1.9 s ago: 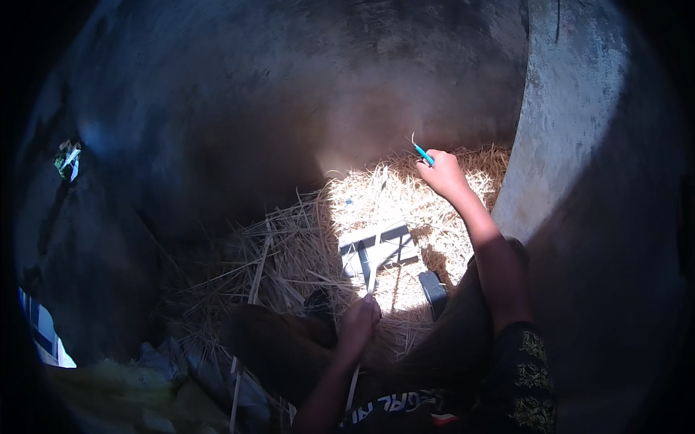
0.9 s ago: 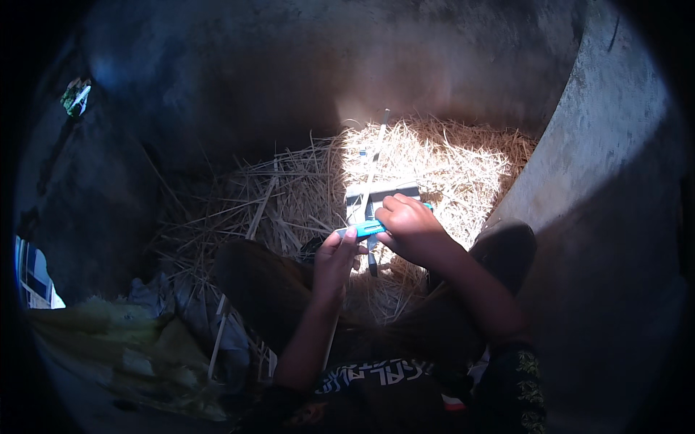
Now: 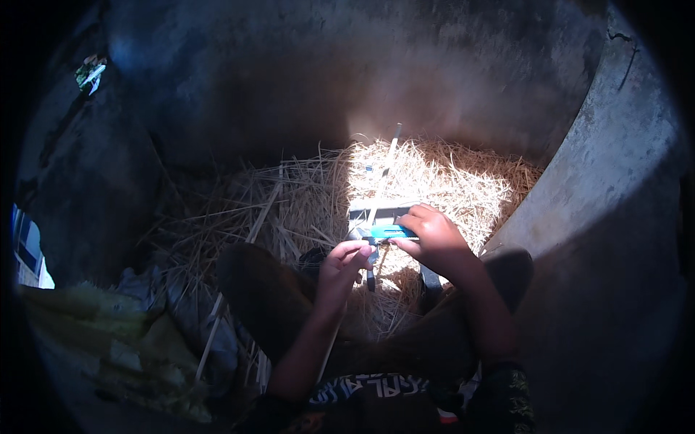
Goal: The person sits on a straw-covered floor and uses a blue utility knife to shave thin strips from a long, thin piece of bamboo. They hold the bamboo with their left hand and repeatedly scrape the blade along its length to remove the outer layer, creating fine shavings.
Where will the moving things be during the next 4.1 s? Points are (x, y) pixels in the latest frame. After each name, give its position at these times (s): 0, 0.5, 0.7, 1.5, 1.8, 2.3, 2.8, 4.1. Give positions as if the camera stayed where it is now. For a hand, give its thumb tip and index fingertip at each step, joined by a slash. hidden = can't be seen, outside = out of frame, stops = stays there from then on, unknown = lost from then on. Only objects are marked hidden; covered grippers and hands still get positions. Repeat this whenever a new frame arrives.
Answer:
blue utility knife: (397, 232) (391, 242) (391, 242) (424, 210) (398, 232) (383, 246) (384, 240) (386, 230)
long thin bamboo strip: (369, 222) (366, 230) (368, 230) (362, 227) (368, 224) (364, 230) stops
left hand: (363, 248)/(367, 249) (359, 249)/(365, 253) (358, 251)/(367, 252) (357, 256)/(355, 243) (366, 255)/(364, 247) (357, 251)/(361, 247) (348, 249)/(358, 248) (353, 255)/(360, 261)
right hand: (398, 242)/(402, 226) (396, 254)/(399, 240) (397, 253)/(400, 239) (424, 221)/(429, 206) (401, 244)/(404, 228) (389, 258)/(391, 243) (390, 254)/(394, 239) (385, 235)/(397, 229)

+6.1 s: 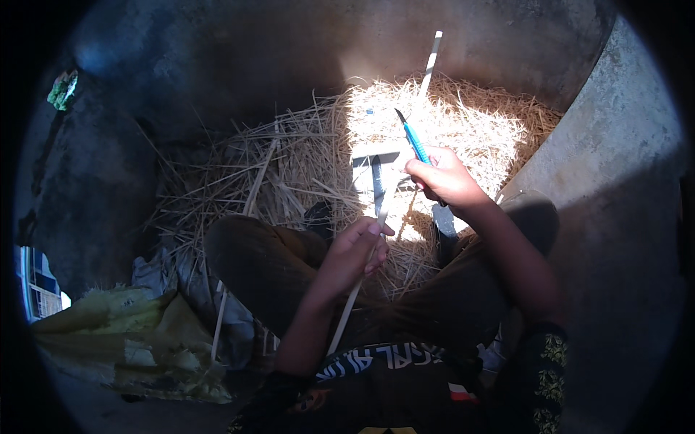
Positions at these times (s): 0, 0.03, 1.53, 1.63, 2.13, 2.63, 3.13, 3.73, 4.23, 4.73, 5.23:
blue utility knife: (419, 151) (419, 151) (411, 163) (411, 164) (416, 146) (463, 113) (443, 131) (421, 161) (414, 158) (413, 167) (417, 149)
long thin bamboo strip: (390, 195) (391, 195) (387, 192) (389, 194) (394, 182) (423, 167) (406, 182) (397, 193) (387, 197) (390, 194) (390, 186)
left hand: (375, 225)/(388, 234) (374, 224)/(388, 234) (376, 226)/(383, 237) (376, 226)/(384, 236) (372, 220)/(384, 230) (391, 239)/(399, 256) (392, 240)/(391, 252) (386, 236)/(382, 244) (382, 233)/(377, 237) (382, 233)/(378, 238) (380, 230)/(373, 234)
right hand: (406, 165)/(404, 170) (408, 166)/(405, 171) (421, 165)/(424, 159) (423, 168)/(425, 161) (400, 159)/(400, 156) (444, 109)/(447, 113) (451, 135)/(452, 135) (432, 176)/(433, 175) (431, 163)/(430, 162) (423, 180)/(425, 180) (410, 158)/(409, 152)

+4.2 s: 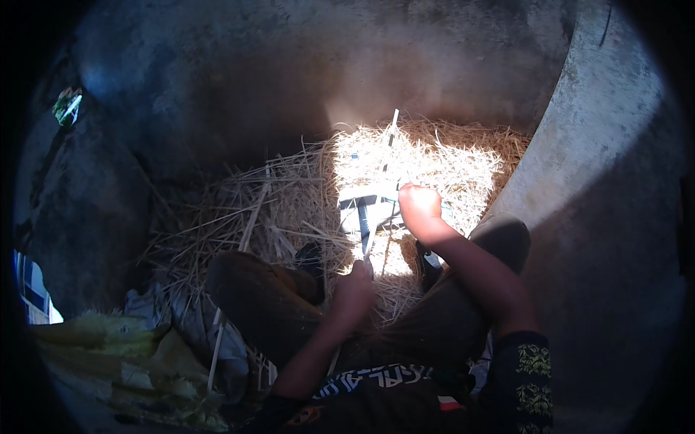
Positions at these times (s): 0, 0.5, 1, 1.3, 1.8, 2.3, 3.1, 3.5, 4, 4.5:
blue utility knife: (396, 196) (395, 205) (398, 188) (392, 198) (394, 190) (385, 195) (407, 179) (401, 189) (402, 195) (400, 197)
right hand: (412, 200)/(411, 199) (405, 216)/(407, 216) (392, 196)/(390, 191) (399, 205)/(387, 197) (402, 197)/(389, 187) (399, 200)/(389, 190) (401, 187)/(409, 185) (398, 199)/(406, 191) (404, 205)/(411, 203) (399, 207)/(409, 208)

